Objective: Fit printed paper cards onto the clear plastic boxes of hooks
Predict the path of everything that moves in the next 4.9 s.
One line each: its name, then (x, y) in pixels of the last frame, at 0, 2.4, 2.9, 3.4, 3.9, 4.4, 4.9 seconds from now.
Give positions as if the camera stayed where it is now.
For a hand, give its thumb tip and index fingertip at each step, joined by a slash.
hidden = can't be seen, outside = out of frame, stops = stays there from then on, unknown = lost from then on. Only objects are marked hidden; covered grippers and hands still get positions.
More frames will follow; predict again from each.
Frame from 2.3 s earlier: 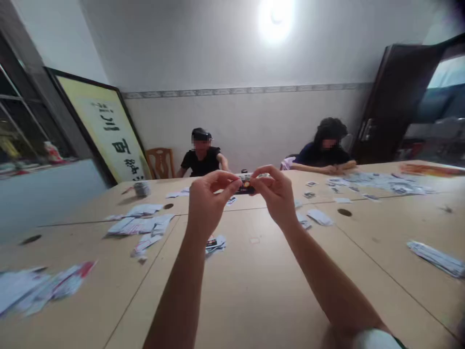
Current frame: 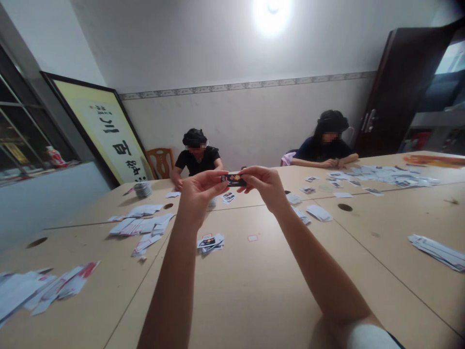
black printed card: (235, 179) (287, 182) (248, 163) (227, 162) (264, 142) (259, 151) (260, 152)
clear plastic box of hooks: (294, 199) (284, 198) (244, 184) (238, 197) (236, 185) (242, 181) (237, 180)
right hand: (242, 175)/(240, 176) (284, 183)/(286, 179) (243, 192)/(251, 163) (236, 216)/(238, 161) (251, 184)/(269, 139) (257, 183)/(263, 150) (254, 180)/(262, 151)

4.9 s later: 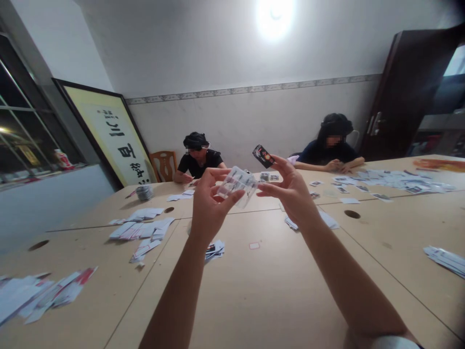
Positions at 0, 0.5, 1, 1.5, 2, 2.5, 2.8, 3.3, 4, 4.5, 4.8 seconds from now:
black printed card: (263, 156) (270, 153) (269, 153) (270, 154) (258, 156) (251, 155) (252, 158) (250, 159) (244, 163) (249, 168) (251, 170)
clear plastic box of hooks: (239, 186) (254, 191) (251, 188) (251, 187) (251, 189) (252, 194) (253, 194) (255, 195) (251, 196) (247, 194) (250, 189)
left hand: (249, 190)/(232, 175) (262, 196)/(261, 183) (253, 194)/(257, 184) (244, 195)/(251, 185) (247, 191)/(249, 181) (216, 178)/(219, 174) (218, 178)/(220, 174) (214, 176)/(217, 174) (242, 188)/(240, 178) (249, 195)/(252, 183) (249, 193)/(252, 182)
right hand: (256, 187)/(265, 155) (260, 178)/(273, 152) (255, 184)/(274, 152) (252, 184)/(273, 154) (257, 185)/(264, 158) (267, 189)/(256, 160) (268, 187)/(254, 161) (272, 191)/(254, 162) (261, 189)/(247, 166) (252, 183)/(252, 170) (254, 184)/(255, 172)

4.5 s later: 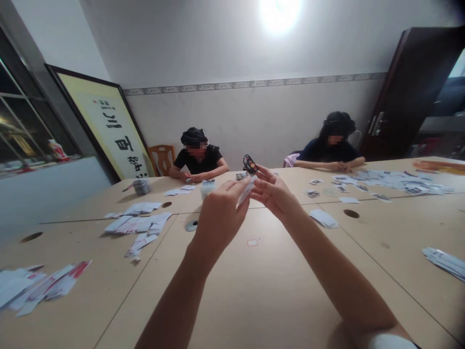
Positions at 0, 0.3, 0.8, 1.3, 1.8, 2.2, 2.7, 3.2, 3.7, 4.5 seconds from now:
black printed card: (249, 164) (252, 165) (250, 155) (263, 166) (269, 178) (286, 146) (276, 153) stops
clear plastic box of hooks: (246, 190) (250, 185) (246, 196) (240, 190) (251, 189) (263, 196) stops
left hand: (248, 192)/(252, 179) (248, 189)/(252, 179) (247, 188)/(239, 170) (245, 186)/(237, 178) (264, 191)/(249, 178) (270, 195)/(263, 180) (271, 197)/(270, 182) stops
right hand: (252, 180)/(253, 166) (254, 180)/(255, 168) (256, 191)/(255, 159) (267, 170)/(267, 164) (267, 175)/(275, 176) (274, 182)/(294, 148) (263, 187)/(280, 154) (266, 189)/(286, 156) (269, 187)/(284, 156) (264, 189)/(285, 153)

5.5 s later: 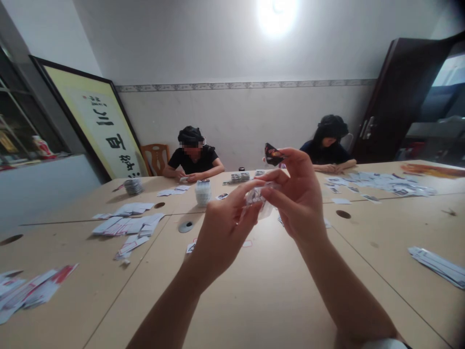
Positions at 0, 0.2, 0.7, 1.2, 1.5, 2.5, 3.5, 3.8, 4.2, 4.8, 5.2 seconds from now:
clear plastic box of hooks: (259, 200) (259, 200) (259, 201) (258, 202) (260, 202) (263, 203) (260, 202) (260, 201) (275, 210) (275, 206) (272, 210)
left hand: (266, 205)/(267, 182) (265, 205)/(266, 182) (265, 204)/(265, 182) (264, 207)/(262, 185) (265, 207)/(265, 183) (268, 208)/(269, 184) (266, 209)/(268, 185) (264, 208)/(266, 184) (272, 206)/(260, 185) (265, 195)/(258, 190) (264, 193)/(258, 194)
right hand: (262, 190)/(281, 155) (263, 191)/(280, 156) (260, 191)/(279, 156) (265, 192)/(282, 154) (262, 191)/(282, 154) (264, 194)/(284, 155) (266, 195)/(284, 153) (264, 195)/(283, 152) (286, 172)/(287, 153) (312, 174)/(284, 151) (302, 200)/(283, 157)

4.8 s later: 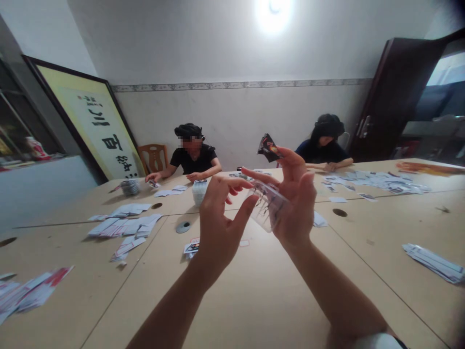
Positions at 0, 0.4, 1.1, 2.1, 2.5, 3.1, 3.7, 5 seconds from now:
black printed card: (267, 148) (258, 154) (255, 161) (273, 150) (273, 150) (277, 147) (269, 150) (279, 154)
clear plastic box of hooks: (268, 206) (265, 209) (266, 209) (265, 206) (265, 206) (271, 206) (271, 206) (252, 194)
left hand: (258, 194)/(252, 190) (258, 193)/(252, 194) (257, 196)/(258, 202) (253, 197)/(229, 188) (242, 190)/(227, 193) (111, 170)/(94, 173) unknown
right hand: (303, 174)/(277, 151) (292, 199)/(275, 157) (283, 232)/(277, 164) (327, 170)/(283, 152) (326, 162)/(282, 150) (317, 153)/(283, 149) (306, 154)/(276, 151) (268, 181)/(285, 157)

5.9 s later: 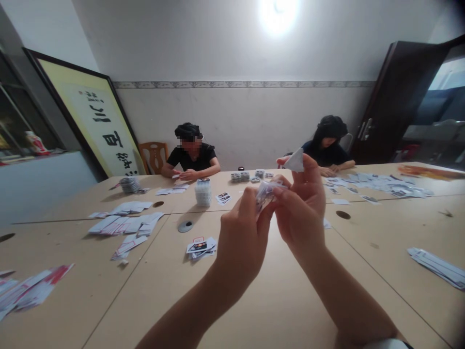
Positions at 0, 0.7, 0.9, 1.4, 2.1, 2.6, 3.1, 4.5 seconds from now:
black printed card: (294, 161) (287, 163) (286, 161) (286, 157) (283, 154) (285, 157) (289, 146) (263, 189)
clear plastic box of hooks: (267, 197) (264, 195) (262, 195) (260, 195) (259, 195) (259, 195) (255, 185) (257, 197)
left hand: (272, 201)/(263, 210) (270, 199)/(259, 207) (271, 197)/(258, 207) (271, 197)/(254, 206) (272, 194)/(260, 200) (271, 196)/(258, 203) (260, 188)/(259, 189) (250, 180)/(252, 177)
right hand: (272, 189)/(296, 159) (272, 191)/(292, 162) (271, 189)/(292, 161) (267, 189)/(291, 156) (267, 189)/(288, 154) (266, 188)/(289, 156) (282, 172)/(291, 147) (265, 187)/(272, 185)

